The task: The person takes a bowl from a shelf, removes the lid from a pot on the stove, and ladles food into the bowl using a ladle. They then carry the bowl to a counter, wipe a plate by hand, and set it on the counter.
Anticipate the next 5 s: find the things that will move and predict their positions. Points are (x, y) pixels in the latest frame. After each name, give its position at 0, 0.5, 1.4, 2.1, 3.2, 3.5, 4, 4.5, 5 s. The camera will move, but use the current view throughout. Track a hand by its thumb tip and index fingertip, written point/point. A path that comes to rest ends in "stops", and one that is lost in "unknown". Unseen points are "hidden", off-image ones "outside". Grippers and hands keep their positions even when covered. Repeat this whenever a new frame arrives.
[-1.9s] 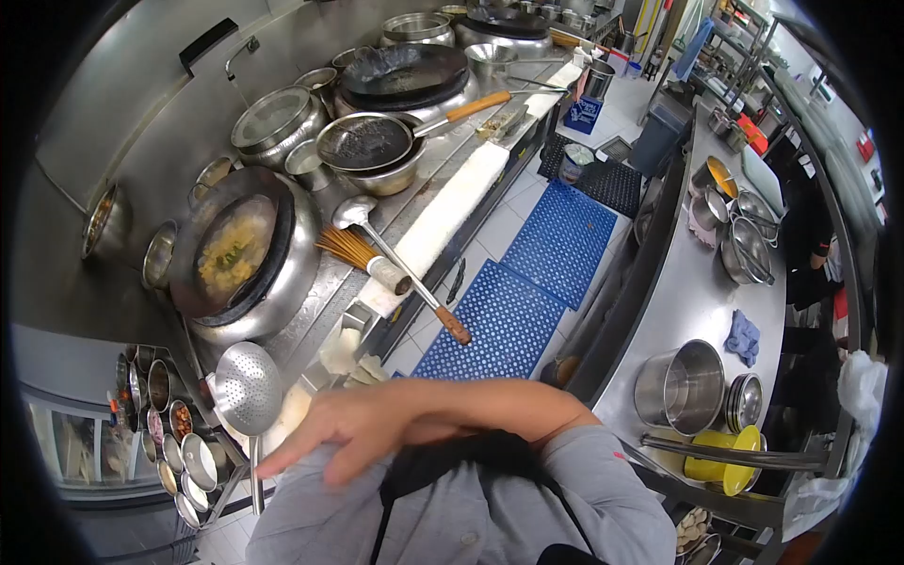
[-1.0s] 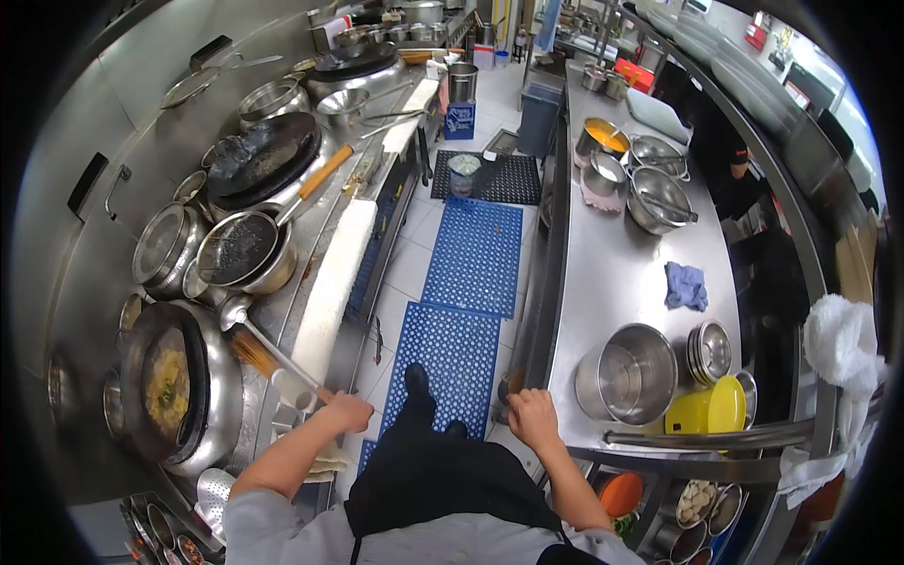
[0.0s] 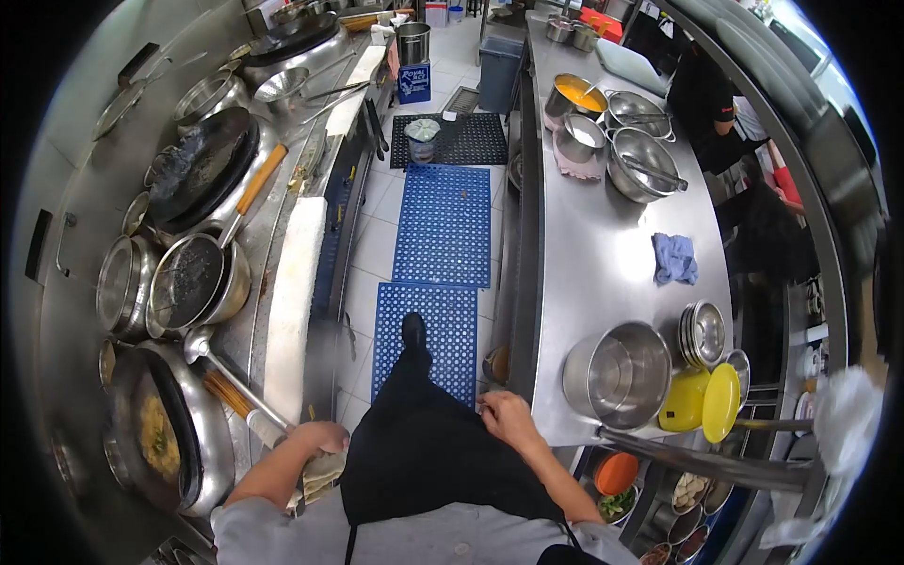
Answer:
steel ladle with wooden handle: (244, 390) (218, 349) hidden hidden hidden hidden hidden hidden hidden
left hand: (342, 452)/(344, 451) (374, 291)/(377, 294) (453, 30)/(445, 22) (441, 48)/(436, 55) (448, 17)/(448, 19) (446, 4)/(444, 5) outside/(445, 0) outside outside
right hand: (482, 406)/(481, 401) (447, 268)/(451, 274) (450, 28)/(433, 46) (492, 74)/(496, 80) (470, 9)/(473, 11) outside outside outside outside

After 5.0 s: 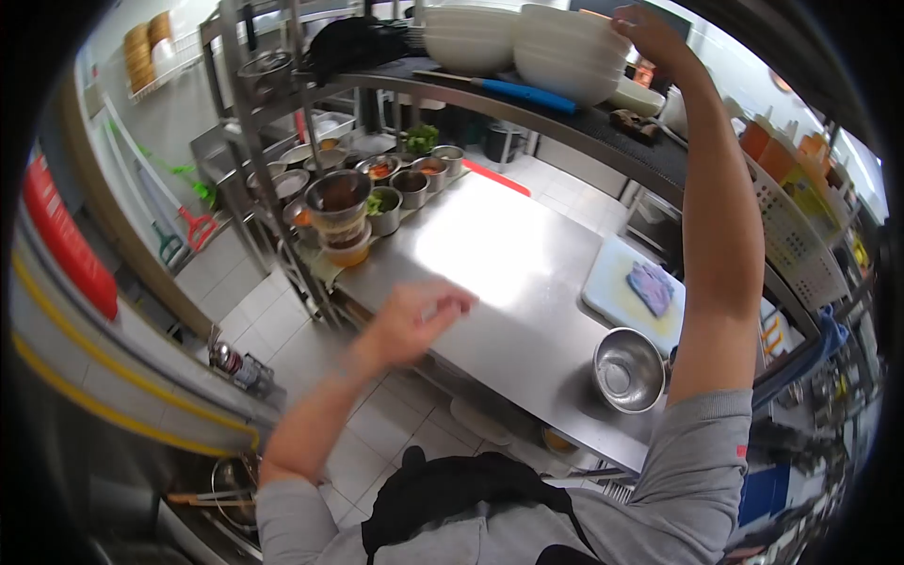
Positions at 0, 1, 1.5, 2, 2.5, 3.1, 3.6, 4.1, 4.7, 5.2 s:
white ceramic bowl: (573, 28) (576, 28) (422, 35) (478, 252) (591, 413) outside (644, 561) (645, 557) (637, 552) (630, 556)
left hand: (454, 309)/(470, 301) (565, 21)/(537, 3) (358, 40)/(360, 26) (426, 285)/(424, 247) (526, 409)/(564, 372) outside/(651, 564) (652, 549)/(667, 549) (662, 547)/(669, 550) (651, 549)/(654, 550) (647, 546)/(652, 547)
right hand: (608, 24)/(624, 17) outside (594, 3)/(625, 14) (540, 66)/(573, 51) (610, 451)/(629, 433) outside unknown

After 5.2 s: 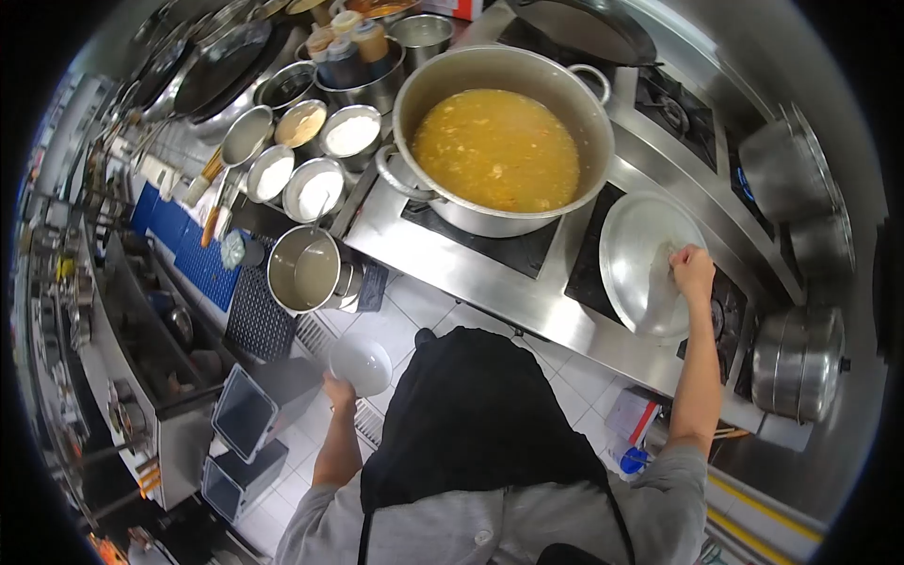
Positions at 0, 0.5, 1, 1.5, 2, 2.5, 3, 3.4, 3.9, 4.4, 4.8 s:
white ceramic bowl: (360, 364) (354, 388) (342, 382) (296, 378) (276, 401) (270, 391) (245, 358) (224, 352) (207, 328) (184, 309) (187, 296)
domed aluminum pot lid: (653, 264) (632, 267) (624, 270) (594, 278) stops
steel ladle with wooden handle: (223, 188) (223, 188) (223, 188) (223, 188) (222, 166) (195, 141) (156, 162) (154, 113) (210, 76) (196, 90) (203, 65)
left hand: (342, 380)/(332, 366) (340, 401)/(326, 388) (327, 398)/(315, 385) (297, 400)/(284, 392) (276, 420)/(268, 415) (268, 410)/(260, 403) (244, 381)/(234, 372) (228, 379)/(222, 370) (207, 352)/(204, 343) (180, 329)/(180, 320) (183, 317)/(182, 310)
right hand: (674, 256)/(682, 262) (650, 258)/(658, 260) (617, 278)/(622, 287) (267, 310)/(271, 304) (205, 206)/(221, 189) (179, 179)/(190, 167) (156, 202)/(161, 209) (157, 164)/(162, 132) (206, 99)/(208, 97) (191, 111)/(196, 108) (212, 86)/(209, 67)

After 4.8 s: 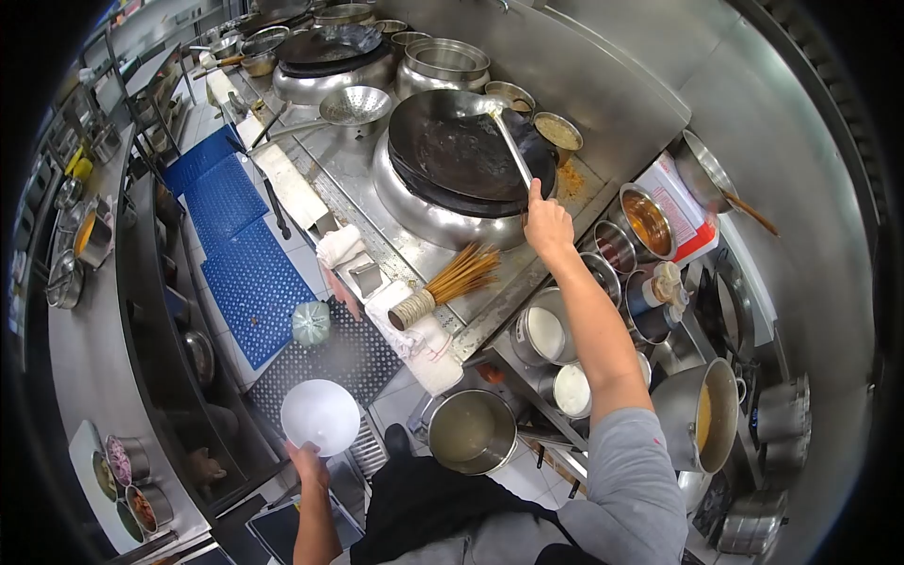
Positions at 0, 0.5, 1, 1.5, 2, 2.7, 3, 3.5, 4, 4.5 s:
white ceramic bowl: (319, 417) (315, 423) (304, 415) (307, 416) (305, 420) (301, 418) (300, 423) (299, 410) (302, 393) (363, 432)
steel ladle with wooden handle: (518, 158) (484, 185) (469, 184) (506, 164) (474, 185) (473, 184) (501, 167) (539, 157) (548, 178) (703, 357)
left hand: (315, 449)/(298, 426) (313, 458)/(295, 432) (303, 448)/(286, 422) (305, 448)/(286, 424) (303, 451)/(285, 426) (299, 450)/(282, 427) (299, 455)/(282, 432) (297, 444)/(280, 418) (297, 434)/(283, 401) (363, 478)/(345, 441)
right hand: (538, 216)/(542, 183) (502, 194)/(493, 201) (479, 198)/(472, 190) (514, 223)/(519, 196) (457, 197)/(457, 202) (461, 196)/(462, 205) (516, 209)/(521, 212) (567, 226)/(576, 187) (551, 227)/(560, 223) (668, 406)/(665, 383)

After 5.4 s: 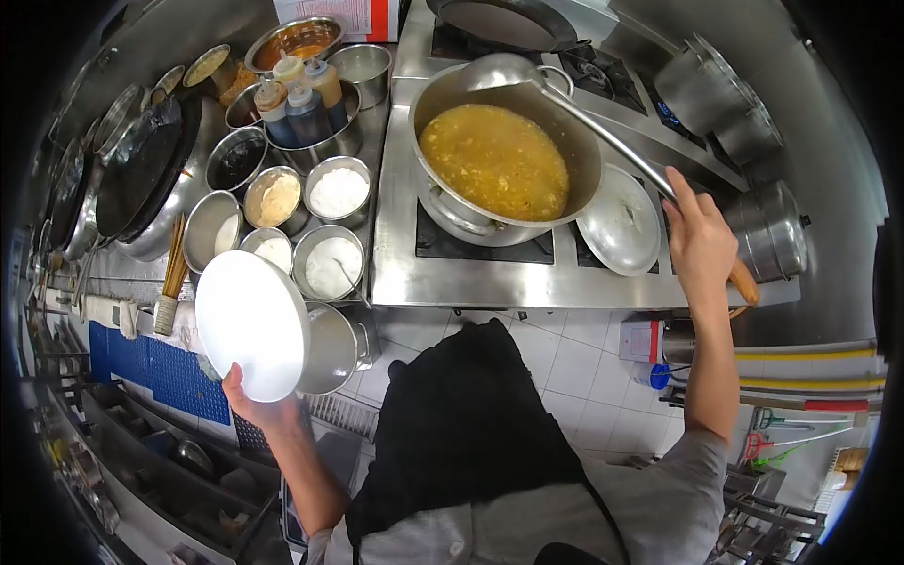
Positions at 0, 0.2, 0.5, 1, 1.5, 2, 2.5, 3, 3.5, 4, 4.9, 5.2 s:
white ceramic bowl: (251, 325) (270, 321) (309, 316) (309, 276) (335, 278) (327, 293) (315, 276) (317, 259) (315, 257) (310, 264) (316, 233) (327, 185)
steel ladle with wooden handle: (619, 148) (597, 134) (584, 124) (575, 130) (585, 127) (581, 122) (577, 131) (579, 152) (579, 141) (583, 133) (590, 174) (604, 172)
left hand: (230, 367)/(235, 330) (254, 366)/(253, 330) (296, 364)/(291, 333) (293, 330)/(286, 298) (315, 341)/(301, 307) (310, 349)/(298, 318) (296, 326)/(287, 298) (292, 306)/(287, 277) (289, 304)/(283, 272) (267, 314)/(273, 276) (265, 289)/(276, 250) (277, 243)/(282, 209)
right hand: (671, 206)/(675, 175) (654, 173)/(646, 142) (632, 150)/(623, 125) (622, 147)/(607, 124) (621, 134)/(618, 126) (611, 124)/(617, 120) (604, 135)/(610, 126) (601, 156)/(602, 148) (603, 148)/(605, 135) (612, 140)/(615, 125) (632, 191)/(632, 182) (652, 195)/(651, 191)

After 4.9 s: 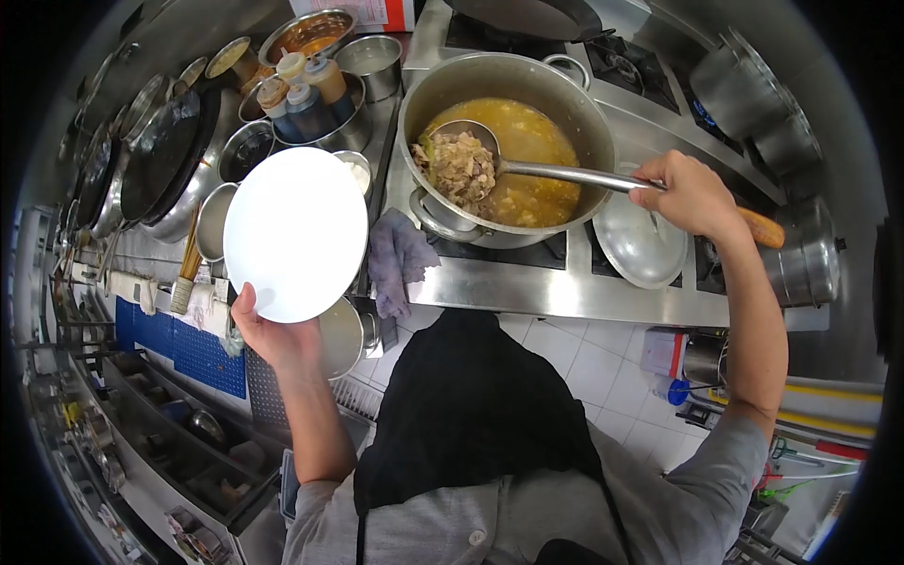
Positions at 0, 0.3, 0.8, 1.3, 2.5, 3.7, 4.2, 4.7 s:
white ceramic bowl: (295, 234) (298, 191) (399, 86) (464, 92) (330, 136) (341, 141) (413, 121) (430, 102)
steel ladle with wooden handle: (593, 177) (612, 175) (697, 116) (689, 83) (622, 152) (638, 146) (663, 72) (654, 86)
left hand: (243, 288)/(260, 249) (242, 250)/(261, 213) (348, 94)/(347, 88) (406, 82)/(422, 84) (275, 183)/(299, 151) (286, 187)/(300, 159) (349, 146)/(364, 130) (369, 120)/(379, 116)
right hand: (641, 198)/(643, 187) (665, 204)/(667, 200) (779, 160)/(777, 165) (764, 119)/(762, 91) (671, 197)/(674, 167) (704, 175)/(706, 184) (770, 126)/(764, 138) (737, 191)/(751, 148)

